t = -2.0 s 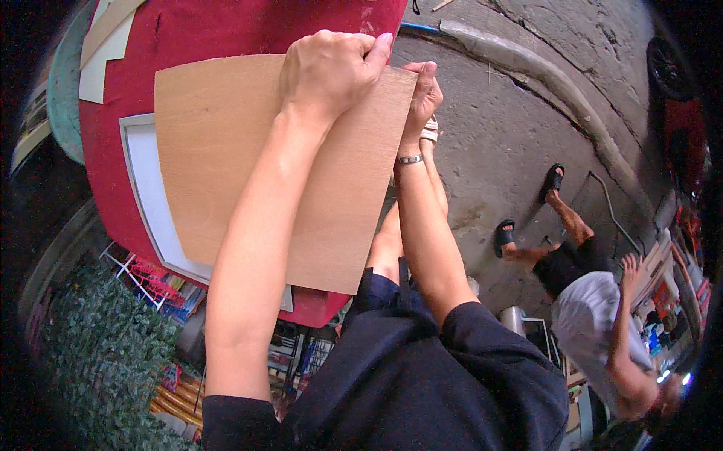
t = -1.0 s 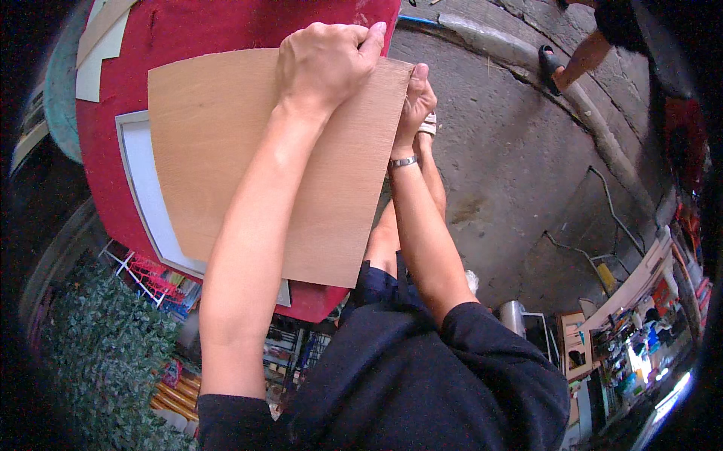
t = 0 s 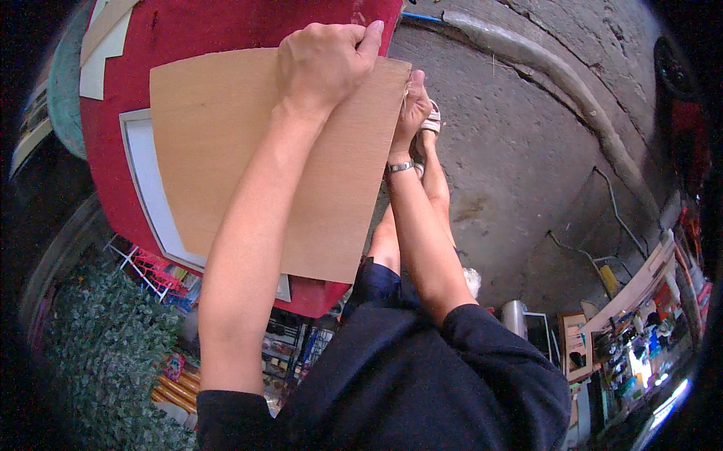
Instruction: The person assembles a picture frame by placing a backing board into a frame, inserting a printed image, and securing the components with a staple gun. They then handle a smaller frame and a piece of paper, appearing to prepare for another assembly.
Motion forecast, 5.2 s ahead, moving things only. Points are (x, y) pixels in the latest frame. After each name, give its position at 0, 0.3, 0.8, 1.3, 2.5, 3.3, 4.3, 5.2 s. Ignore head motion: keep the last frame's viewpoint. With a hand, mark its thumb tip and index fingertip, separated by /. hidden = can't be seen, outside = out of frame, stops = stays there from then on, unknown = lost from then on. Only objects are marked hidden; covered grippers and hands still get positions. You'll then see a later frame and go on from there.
plywood backing board: (275, 161) (276, 164) (275, 164) (277, 164) (263, 168) (284, 153) (211, 200) (222, 184)
black picture frame with colorful artwork: (149, 187) (149, 187) (149, 187) (149, 187) (149, 187) (149, 187) (149, 187) (183, 223)
yellow utility knife: hidden hidden hidden hidden (444, 165) outside outside outside
left hand: (384, 25)/(356, 48) (383, 27)/(358, 52) (379, 23)/(352, 48) (380, 21)/(352, 45) (372, 28)/(349, 54) (333, 263)/(335, 260) (266, 271)/(256, 269) (295, 272)/(274, 274)
right hand: (419, 72)/(391, 93) (415, 82)/(385, 100) (389, 134)/(372, 145) (413, 73)/(384, 92) (464, 128)/(448, 136) outside (232, 113)/(242, 101) (300, 98)/(303, 75)

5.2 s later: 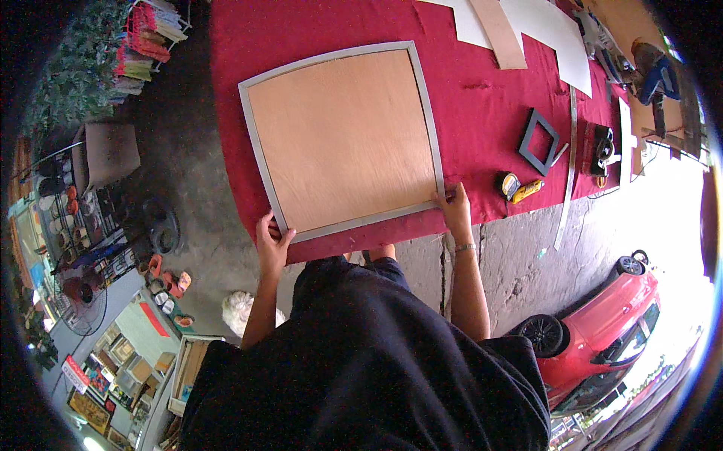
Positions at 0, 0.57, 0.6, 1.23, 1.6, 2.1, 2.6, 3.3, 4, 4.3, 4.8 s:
plywood backing board: (345, 140) (343, 140) (344, 141) (312, 108) hidden hidden hidden hidden hidden hidden hidden
black picture frame with colorful artwork: (345, 140) (342, 141) (342, 141) (295, 120) outside (297, 58) (290, 161) (291, 193) (263, 251) (288, 247) (302, 208)
left hand: (294, 230)/(273, 211) (293, 226)/(273, 214) (294, 225)/(274, 216) (213, 202)/(200, 153) (179, 55)/(198, 66) (158, 112)/(183, 107) (202, 170)/(221, 188) (220, 181)/(234, 191) (161, 252)/(180, 242) (159, 247)/(184, 227) (113, 231)/(149, 182)
right hand: (434, 193)/(445, 190) (432, 192)/(449, 187) (431, 192)/(449, 187) (508, 152)/(507, 116) outside/(442, 14) (445, 48)/(439, 72) (421, 141)/(414, 159) (382, 157)/(377, 173) (411, 168)/(390, 188) (417, 156)/(397, 171) (476, 112)/(452, 127)

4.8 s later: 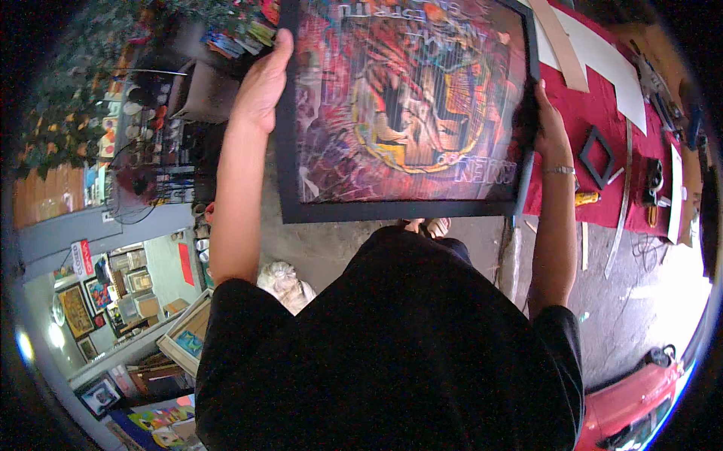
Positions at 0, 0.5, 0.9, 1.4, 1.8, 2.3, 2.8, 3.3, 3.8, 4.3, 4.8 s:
black picture frame with colorful artwork: (409, 99) (451, 107) (454, 130) (467, 133) (479, 133) (477, 131) (468, 131) (442, 139) (441, 139) (442, 127) (429, 121)
left hand: (286, 26)/(305, 41) (342, 15)/(345, 31) (340, 52)/(340, 71) (341, 94)/(351, 108) (357, 113)/(366, 131) (344, 111)/(359, 140) (338, 107)/(358, 116) (312, 102)/(324, 107) (307, 100)/(318, 109) (264, 113)/(290, 100) (316, 107)/(326, 99)
right hand: (539, 81)/(522, 92) (576, 125)/(554, 130) (569, 158)/(543, 150) (563, 160)/(546, 159) (565, 160)/(544, 154) (570, 165)/(553, 156) (568, 163)/(553, 157) (565, 158)/(539, 148) (563, 147)/(537, 140) (582, 151)/(551, 134) (524, 133)/(530, 119)

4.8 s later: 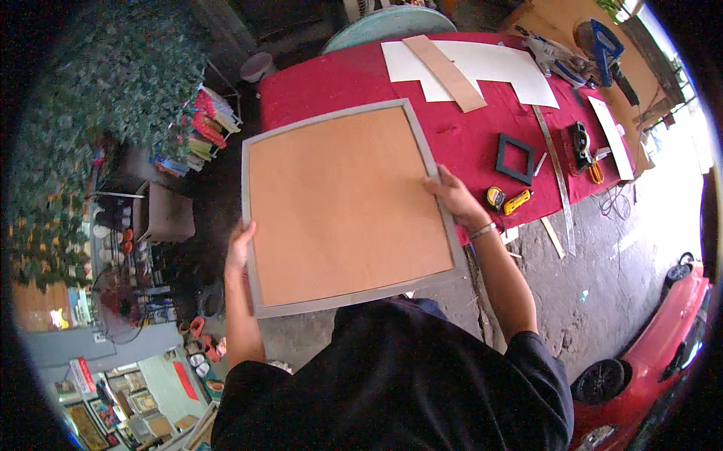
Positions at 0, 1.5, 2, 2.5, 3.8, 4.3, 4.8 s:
plywood backing board: (345, 205) (369, 253) stops
black picture frame with colorful artwork: (345, 205) (369, 255) stops
left hand: (252, 222)/(260, 212) (312, 272)/(316, 234) (310, 263)/(316, 229) (312, 260)/(322, 228) (431, 382)/(446, 368) outside outside

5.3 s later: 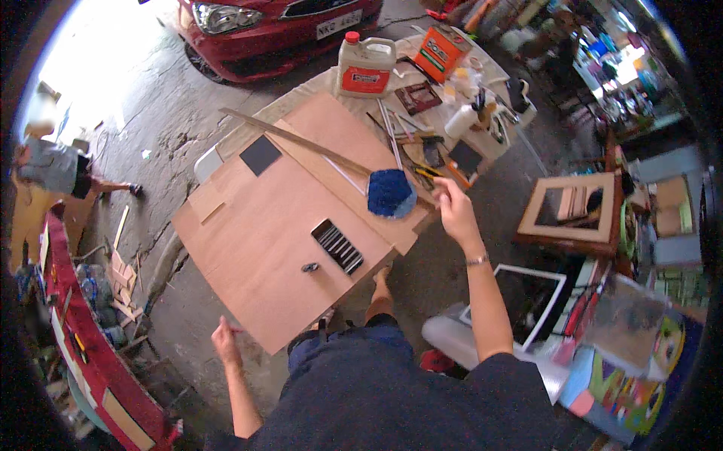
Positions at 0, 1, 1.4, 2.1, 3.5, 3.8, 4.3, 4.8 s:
dark red staple gun: (418, 97) (413, 93) (420, 133) outside (104, 408) stops
left hand: (227, 318)/(241, 330) (362, 356)/(364, 366) (347, 360)/(351, 364) (266, 445)/(263, 436) (115, 412)/(115, 416) (113, 408)/(113, 409) stops
right hand: (440, 193)/(438, 187) (419, 87)/(419, 87) (433, 128)/(434, 118) outside (106, 407)/(106, 403) stops

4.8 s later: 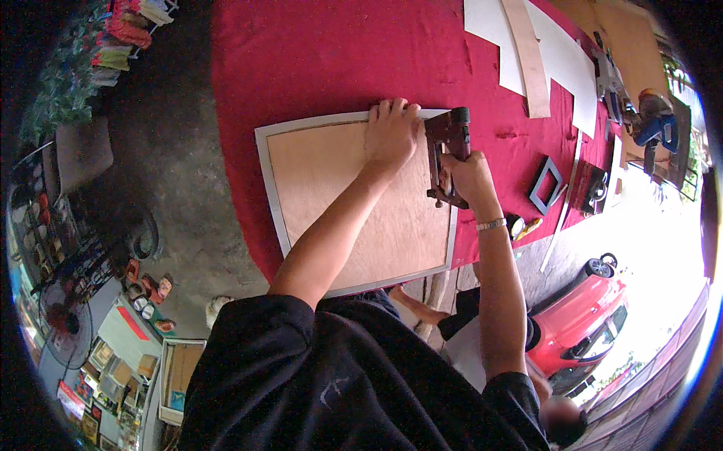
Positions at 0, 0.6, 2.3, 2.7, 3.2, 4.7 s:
dark red staple gun: (448, 156) (434, 214) (411, 434) (359, 436) (312, 446) outside
left hand: (419, 118)/(415, 105) (420, 117)/(418, 100) outside (333, 449)/(335, 446) outside outside
right hand: (443, 154)/(449, 171) (426, 223)/(428, 215) (397, 430)/(398, 422) (356, 433)/(356, 426) (310, 440)/(308, 435) outside

